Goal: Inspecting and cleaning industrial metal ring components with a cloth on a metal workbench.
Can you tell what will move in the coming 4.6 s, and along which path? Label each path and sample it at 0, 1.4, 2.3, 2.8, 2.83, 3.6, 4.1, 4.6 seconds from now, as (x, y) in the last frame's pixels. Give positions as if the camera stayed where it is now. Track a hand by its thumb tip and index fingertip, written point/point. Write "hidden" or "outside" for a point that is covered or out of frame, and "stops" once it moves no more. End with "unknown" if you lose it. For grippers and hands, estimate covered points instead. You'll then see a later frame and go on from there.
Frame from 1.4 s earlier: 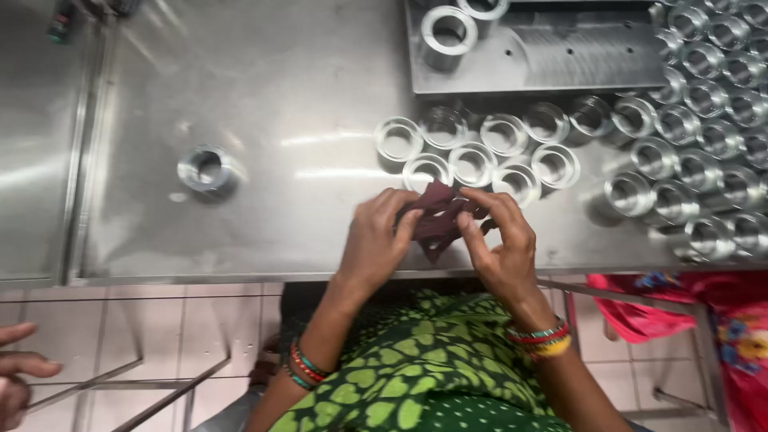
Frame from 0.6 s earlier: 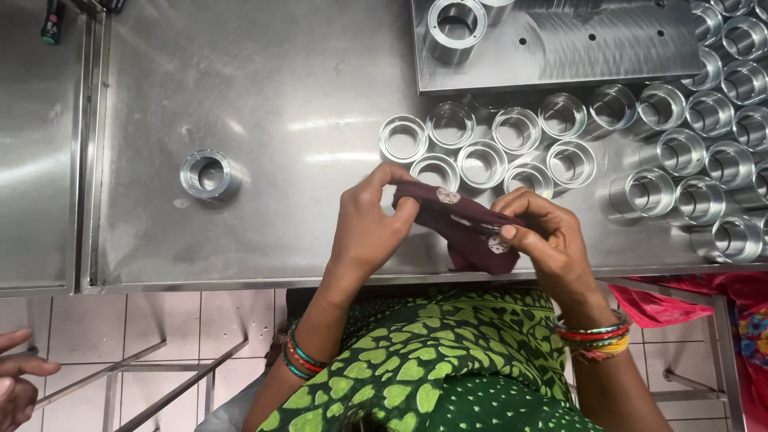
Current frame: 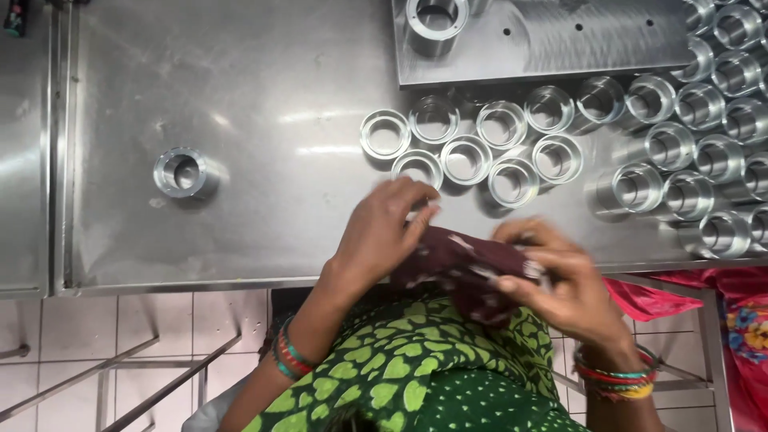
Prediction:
maroon patterned cloth: (468, 270) (461, 211) (490, 199) (503, 189) (512, 188) (499, 201) (504, 187) (488, 195)
machined metal ring: (416, 172) (458, 225) (471, 218) (462, 211) (463, 208) (444, 181) (440, 178) (432, 177)
left hand: (436, 210)/(434, 196) (458, 246)/(452, 241) (471, 257)/(470, 242) (467, 263)/(453, 216) (462, 254)/(451, 208) (450, 189)/(452, 136) (423, 192)/(431, 131) (432, 188)/(439, 132)
right hand: (499, 288)/(494, 268) (464, 232)/(450, 194) (476, 215)/(474, 189) (481, 211)/(489, 171) (484, 212)/(496, 171) (464, 216)/(485, 175) (470, 203)/(484, 171) (450, 211)/(472, 179)

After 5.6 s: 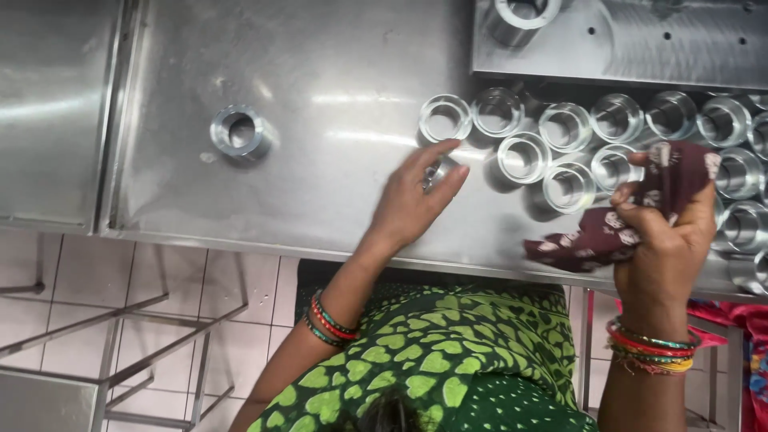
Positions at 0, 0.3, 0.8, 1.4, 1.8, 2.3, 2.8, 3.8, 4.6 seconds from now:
maroon patterned cloth: (642, 204) (651, 233) (541, 206) (507, 201) (526, 200) (556, 195) (530, 218) (627, 213) (562, 213)
machined metal ring: (437, 175) (398, 168) (342, 158) stops
machined metal ring: (445, 120) (445, 120) (454, 165) (488, 219) (499, 216) (509, 201) (488, 182) (451, 167) (376, 132)
machined metal ring: (523, 157) (523, 157) (523, 157) (523, 157) (523, 157) (523, 157) (523, 157) (523, 157) (489, 194)
left hand: (465, 172)/(457, 138) (408, 177)/(418, 133) (464, 190)/(458, 173) (501, 242)/(488, 237) (511, 243)/(499, 237) (504, 248)/(497, 216) (483, 193)/(493, 142) (479, 171)/(467, 132) (489, 223)/(485, 201)
right hand: (624, 204)/(659, 163) (650, 211)/(669, 196) (526, 211)/(540, 183) (500, 218)/(502, 195) (505, 213)/(513, 192) (529, 214)/(540, 174) (495, 221)/(519, 182) (627, 210)/(639, 178) (549, 218)/(559, 195)

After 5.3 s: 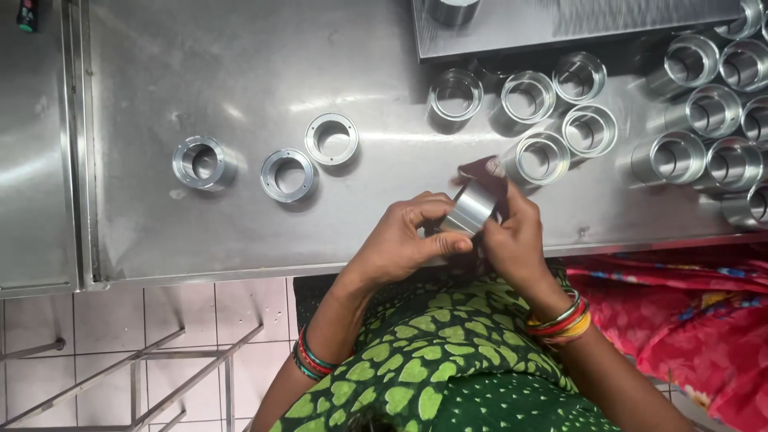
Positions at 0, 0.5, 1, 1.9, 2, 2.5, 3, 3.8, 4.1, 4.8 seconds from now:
maroon patterned cloth: (486, 180) (460, 264) (461, 245) (454, 244) (453, 243) (454, 241) (455, 240) (463, 195) (500, 197) (500, 243)
machined metal ring: (470, 210) (465, 202) (458, 197) (461, 195) (462, 195) (467, 191) (467, 188) outside outside hidden
machined metal ring: (541, 158) (541, 158) (541, 158) (541, 158) (541, 158) (541, 158) (541, 158) (541, 158) (541, 158) (455, 177)
left hand: (468, 245)/(470, 228) (466, 247)/(463, 218) (460, 235)/(449, 203) (440, 201)/(451, 202) (438, 202)/(451, 204) (444, 197)/(455, 190) (446, 194)/(459, 190) (453, 50)/(440, 27) outside (426, 212)/(448, 192)
right hand: (472, 207)/(464, 175) (463, 208)/(448, 185) (465, 198)/(460, 169) (458, 195)/(456, 169) (460, 194)/(458, 169) (464, 190)/(460, 163) (466, 186)/(465, 158) (460, 157)/(462, 130) (492, 185)/(487, 166) (495, 240)/(485, 222)

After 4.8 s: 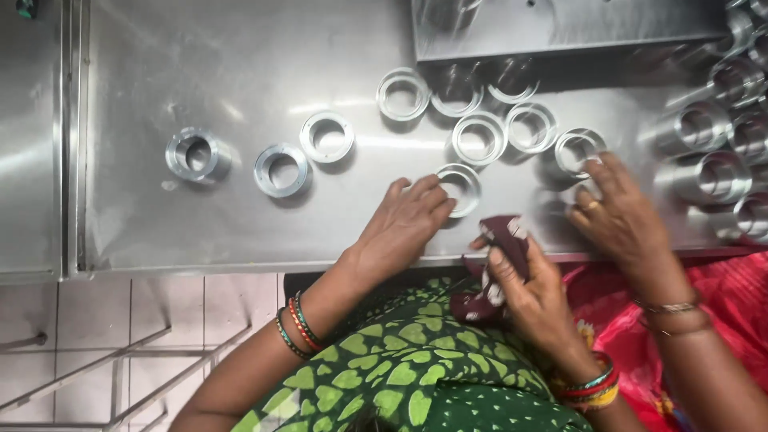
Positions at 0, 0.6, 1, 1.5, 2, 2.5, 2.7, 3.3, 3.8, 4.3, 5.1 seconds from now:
maroon patterned cloth: (498, 258) (446, 201) (443, 277) (436, 299) (473, 235) (473, 226) (420, 253) (500, 243) (484, 244) (473, 221) (439, 290)
machined metal ring: (281, 170) (281, 170) (281, 170) (281, 170) (281, 170) (281, 170) (281, 170) (276, 182) (203, 178) stops
machined metal ring: (326, 137) (326, 137) (326, 137) (326, 137) (326, 137) (326, 137) (326, 137) (322, 146) (216, 120) stops
machined metal ring: (456, 190) (439, 239) (438, 235) (435, 234) (423, 210) (420, 195) (391, 206) (355, 194) (254, 156) stops
machined metal ring: (479, 139) (479, 139) (479, 139) (479, 139) (479, 139) (479, 139) (479, 139) (479, 139) (479, 139) (411, 212) (435, 236)
left hand: (425, 223)/(448, 205) (432, 281)/(435, 257) (439, 279)/(440, 255) (439, 280)/(437, 255) (409, 232)/(413, 181) (411, 215)/(408, 152) (350, 182)/(402, 161) (385, 210)/(366, 164) (309, 182)/(317, 130) (426, 232)/(422, 212) (437, 273)/(435, 253)
right hand: (493, 254)/(484, 236) (433, 231)/(423, 202) (436, 233)/(425, 205) (435, 236)/(421, 217) (442, 241)/(457, 200) (436, 228)/(454, 194) (415, 260)/(408, 237) (485, 229)/(491, 214) (466, 239)/(474, 220) (464, 231)/(463, 209) (435, 230)/(425, 213)

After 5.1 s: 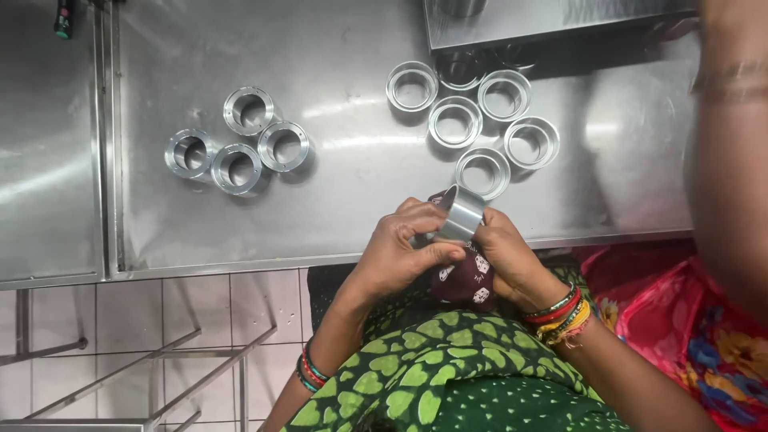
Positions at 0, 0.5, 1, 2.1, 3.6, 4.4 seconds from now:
maroon patterned cloth: (463, 276) (480, 226) (472, 209) (481, 211) (479, 226) (524, 230)
machined metal ring: (461, 214) (422, 195) (399, 191) (274, 205) stops
machined metal ring: (482, 173) (482, 173) hidden (437, 196) (441, 201) (379, 190)
left hand: (462, 256)/(459, 237) (426, 213)/(422, 155) (399, 190)/(411, 145) (442, 231)/(442, 212) (433, 221)/(434, 166) (398, 186)/(381, 151)
right hand: (458, 216)/(446, 200) (460, 225)/(469, 183) (534, 196)/(521, 176) (479, 216)/(477, 192) (451, 238)/(463, 194) (512, 217)/(515, 203)

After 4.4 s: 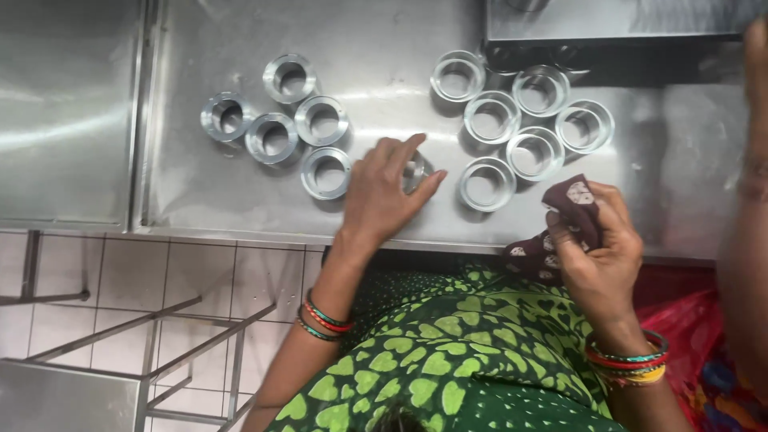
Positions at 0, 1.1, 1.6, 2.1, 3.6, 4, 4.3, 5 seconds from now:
maroon patterned cloth: (562, 228) (496, 261) (504, 258) (527, 216) (527, 229) (564, 206) (517, 173) (524, 183)
machined metal ring: (412, 172) (280, 89) stops
machined metal ring: (487, 184) (511, 206) (507, 205) (478, 186) (312, 128) stops
machined metal ring: (534, 154) (534, 154) (534, 154) (534, 154) (534, 154) (475, 182) (497, 205) (506, 211)
left hand: (437, 168)/(422, 130) (496, 252)/(498, 230) (496, 253)/(494, 234) (476, 210)/(478, 143) (384, 168)/(402, 130) (475, 218)/(472, 197) (487, 241)/(491, 221) (512, 243)/(496, 229)
right hand: (551, 213)/(556, 199) (498, 212)/(492, 181) (501, 213)/(486, 187) (498, 221)/(520, 172) (509, 227)/(516, 205) (537, 207)/(546, 180) (499, 207)/(500, 173) (487, 211)/(507, 178)

